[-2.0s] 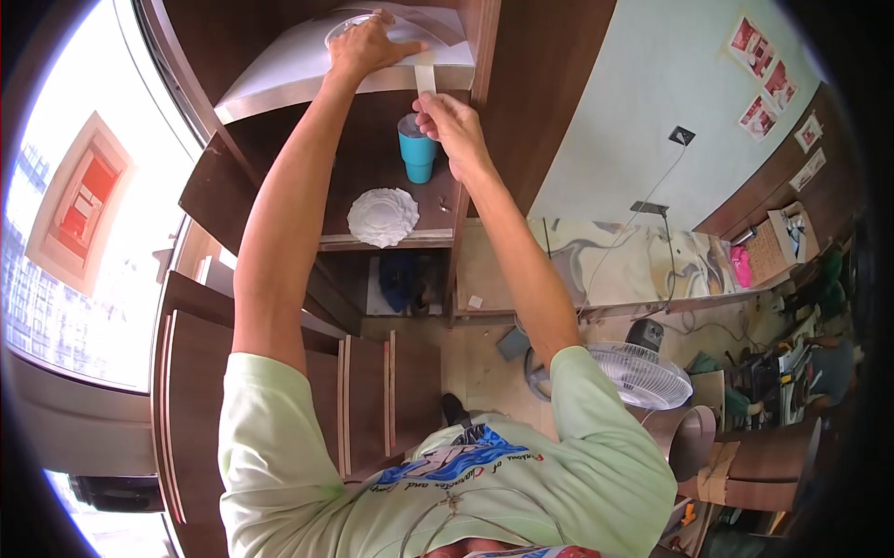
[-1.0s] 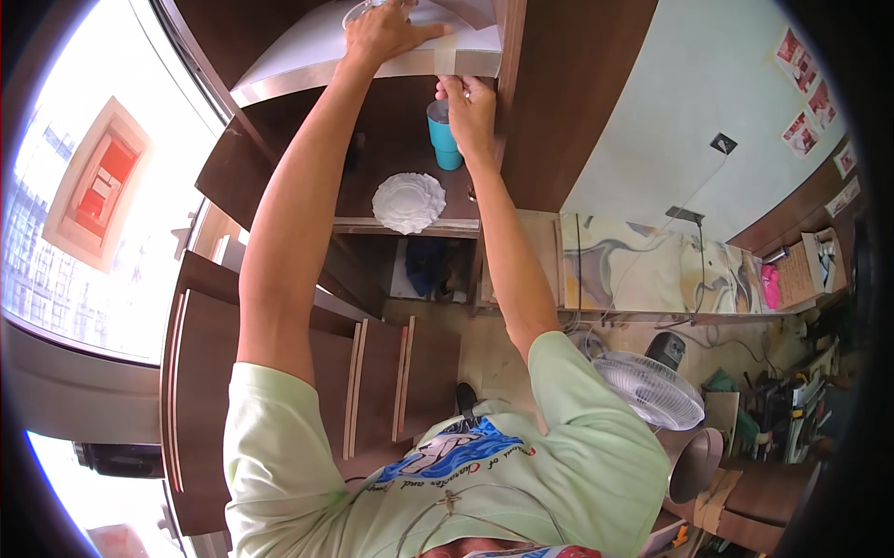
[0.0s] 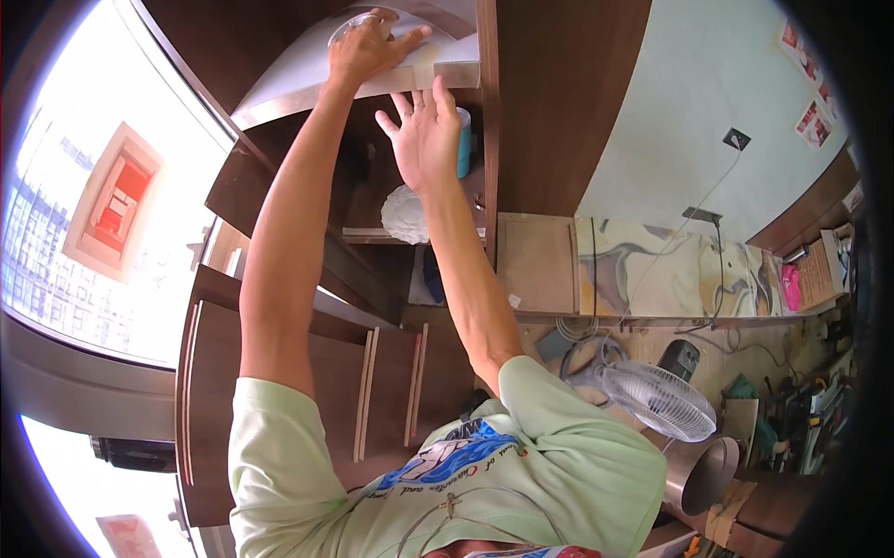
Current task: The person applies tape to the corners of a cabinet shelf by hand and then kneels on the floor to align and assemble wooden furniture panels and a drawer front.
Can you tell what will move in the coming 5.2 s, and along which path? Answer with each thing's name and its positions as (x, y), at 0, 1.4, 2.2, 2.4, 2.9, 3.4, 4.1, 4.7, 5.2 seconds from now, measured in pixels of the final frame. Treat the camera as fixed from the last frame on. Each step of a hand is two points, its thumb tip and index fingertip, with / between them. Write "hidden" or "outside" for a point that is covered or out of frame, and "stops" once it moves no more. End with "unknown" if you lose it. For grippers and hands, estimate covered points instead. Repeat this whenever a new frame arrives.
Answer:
masking tape roll: (358, 25) (343, 250) (377, 388) (397, 404) (400, 337) (330, 166) (346, 156) (361, 153) (369, 148)
strip of masking tape: hidden hidden (363, 348) (378, 355) (372, 250) (324, 64) (344, 80) (357, 76) (354, 82)
left hand: (423, 33)/(388, 15) (357, 262)/(350, 229) (370, 378)/(354, 344) (389, 401)/(380, 356) (397, 303)/(412, 298) (314, 111)/(335, 117) (333, 108)/(350, 109) (349, 108)/(363, 110) (352, 105)/(367, 108)
right hand: (445, 80)/(420, 62) (381, 264)/(376, 217) (349, 323)/(355, 318) (355, 312)/(362, 303) (337, 190)/(344, 181) (318, 13)/(327, 10) (347, 43)/(357, 22) (344, 40)/(366, 18) (336, 66)/(361, 26)

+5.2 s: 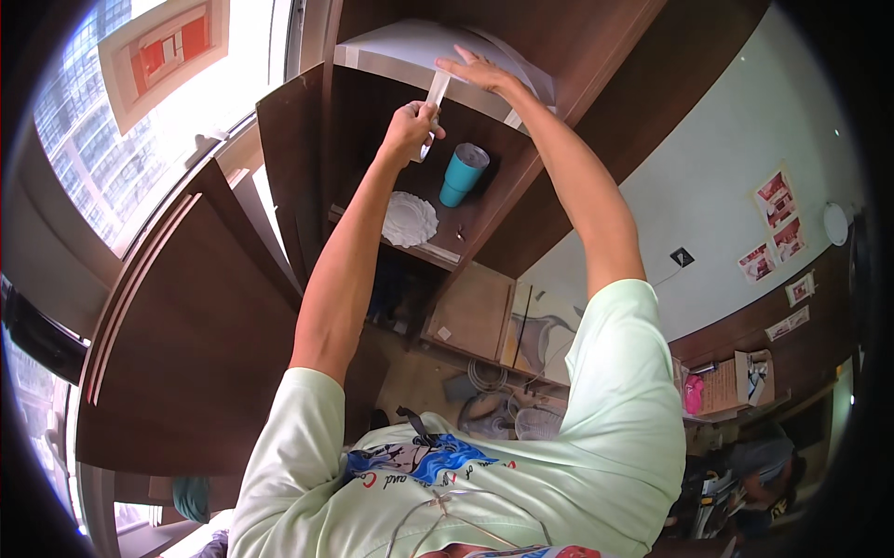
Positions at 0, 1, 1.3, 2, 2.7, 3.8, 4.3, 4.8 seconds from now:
masking tape roll: (423, 144) (432, 127) (435, 132) (438, 153) (423, 145) (375, 278) (346, 312) (336, 328)
left hand: (434, 103)/(439, 112) (440, 102)/(445, 112) (442, 112)/(446, 117) (435, 122)/(438, 126) (430, 120)/(439, 126) (379, 272)/(383, 275) (353, 304)/(356, 307) (343, 322)/(348, 322)
right hand: (436, 66)/(460, 47) (429, 96)/(450, 59) (436, 100)/(451, 57) (429, 104)/(447, 59) (430, 115)/(437, 113) (441, 100)/(441, 99) (446, 93)/(441, 95) (417, 125)/(412, 121)

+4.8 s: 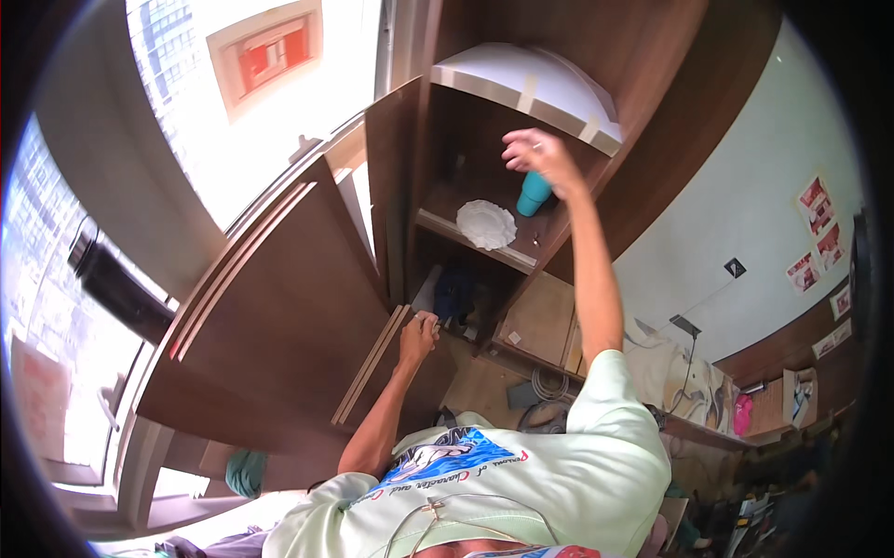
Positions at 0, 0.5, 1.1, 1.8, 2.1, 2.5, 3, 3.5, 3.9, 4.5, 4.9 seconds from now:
masking tape roll: (426, 321) (430, 321) (433, 316) (448, 330) (431, 324) (420, 314) (452, 205) (467, 36) (476, 51) (498, 43) (494, 42)
brown edge banding strip: (588, 82) (596, 90) (603, 97) (528, 226) (526, 234) (508, 244) stops
left hand: (434, 316)/(438, 317) (437, 317)/(439, 320) (439, 312)/(442, 318) (454, 329)/(456, 333) (439, 320)/(439, 327) (425, 310)/(428, 315) (452, 201)/(457, 208) (490, 43)/(488, 42) (502, 59)/(498, 58) (500, 51)/(504, 47) (502, 48)/(508, 41)
right hand: (516, 144)/(509, 140) (598, 67)/(613, 51) (576, 52)/(585, 40) (519, 235)/(534, 223) (502, 218)/(515, 195) (513, 53)/(513, 43) (530, 73)/(528, 69) (516, 68)/(514, 64) (500, 61)/(497, 63) (516, 55)/(511, 48) (511, 42)/(505, 37)

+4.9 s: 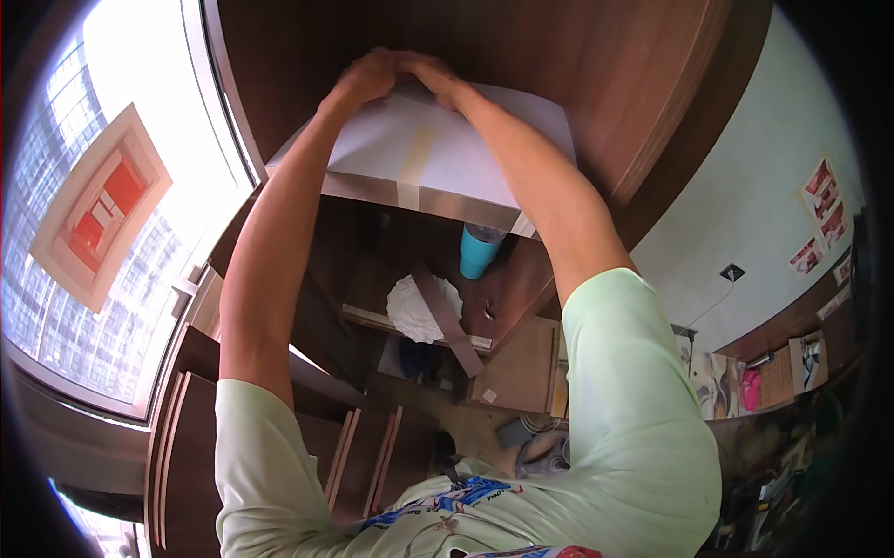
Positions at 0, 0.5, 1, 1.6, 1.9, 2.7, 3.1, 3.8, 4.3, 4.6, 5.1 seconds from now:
masking tape roll: (365, 76) (365, 73) (369, 71) (376, 72) (374, 75) (369, 82) (390, 72) hidden hidden hidden (409, 60)
strip of masking tape: hidden hidden (409, 57) (425, 55) (429, 57) (434, 61) (429, 62) (444, 39) (450, 38) (456, 44) (466, 54)
left hand: (386, 76)/(394, 62) (403, 77)/(401, 52) (402, 67)/(389, 55) (407, 65)/(403, 67) (410, 68)/(403, 68) (410, 75)/(414, 71) (403, 77)/(409, 78) (409, 66)/(410, 65) (404, 52)/(408, 60) (411, 47)/(409, 59) (434, 66)/(448, 55)
right hand: (393, 65)/(388, 58) (400, 64)/(400, 61) (418, 52)/(422, 49) (436, 45)/(442, 42) (443, 47)/(446, 46) (441, 50)/(441, 48) (443, 51)/(442, 50) (423, 43)/(417, 45) (421, 42)/(419, 40) (414, 47)/(408, 48) (445, 46)/(441, 49)

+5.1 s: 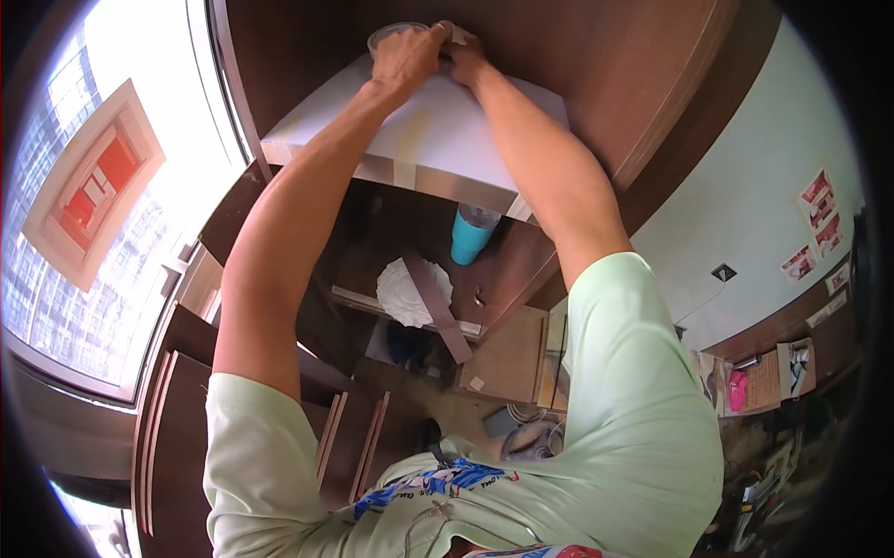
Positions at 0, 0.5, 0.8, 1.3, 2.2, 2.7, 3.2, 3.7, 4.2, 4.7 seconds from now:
masking tape roll: (395, 38) (344, 73) (359, 66) (367, 61) stops
strip of masking tape: (455, 33) (459, 50) (462, 48) (458, 50) (458, 39) (455, 42) (455, 46) stops
left hand: (421, 45)/(437, 34) (394, 80)/(392, 75) (404, 77)/(395, 66) (424, 67)/(418, 66) (422, 59)/(411, 56) (427, 65)/(418, 59) stops
right hand: (434, 25)/(430, 29) (452, 41)/(444, 44) (457, 39)/(448, 43) (457, 39)/(449, 44) (454, 45)/(459, 51) (449, 56)/(454, 58) (450, 62)/(454, 66) (453, 67)/(468, 68) (461, 67)/(464, 72) (484, 71)/(453, 64)

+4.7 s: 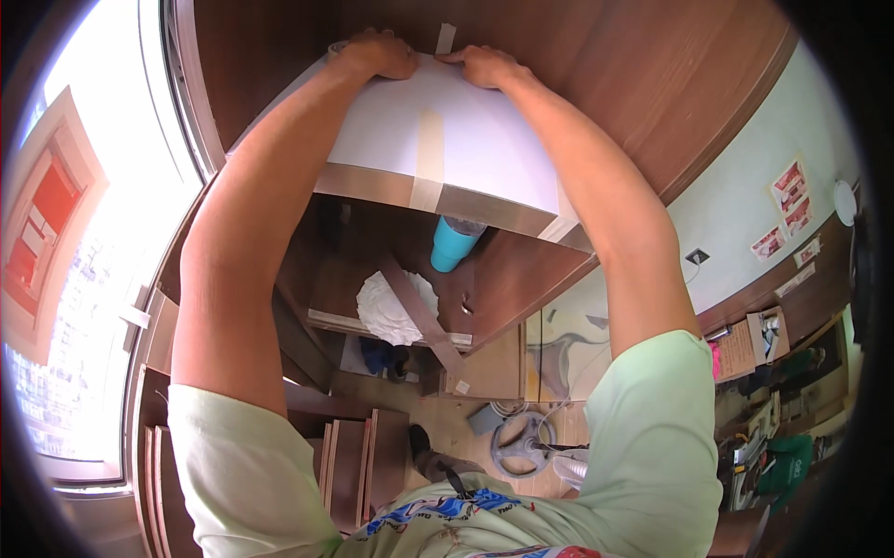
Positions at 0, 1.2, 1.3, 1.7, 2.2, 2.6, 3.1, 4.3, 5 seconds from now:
masking tape roll: (341, 50) (339, 51) (340, 44) (335, 50) (322, 52) (335, 51) (355, 49) (358, 549) (443, 533)
left hand: (419, 60)/(405, 52) (416, 59)/(407, 55) (415, 60)/(406, 57) (411, 58)/(400, 53) (412, 58)/(398, 53) (380, 62)/(390, 50) (354, 51)/(371, 12) (362, 555)/(335, 534) (443, 537)/(415, 526)
right hand: (477, 66)/(441, 57) (454, 40)/(446, 40) (454, 40)/(443, 39) (449, 32)/(440, 32) outside (461, 341)/(454, 323) (504, 390)/(498, 383) (429, 477)/(423, 468) (442, 463)/(438, 462)

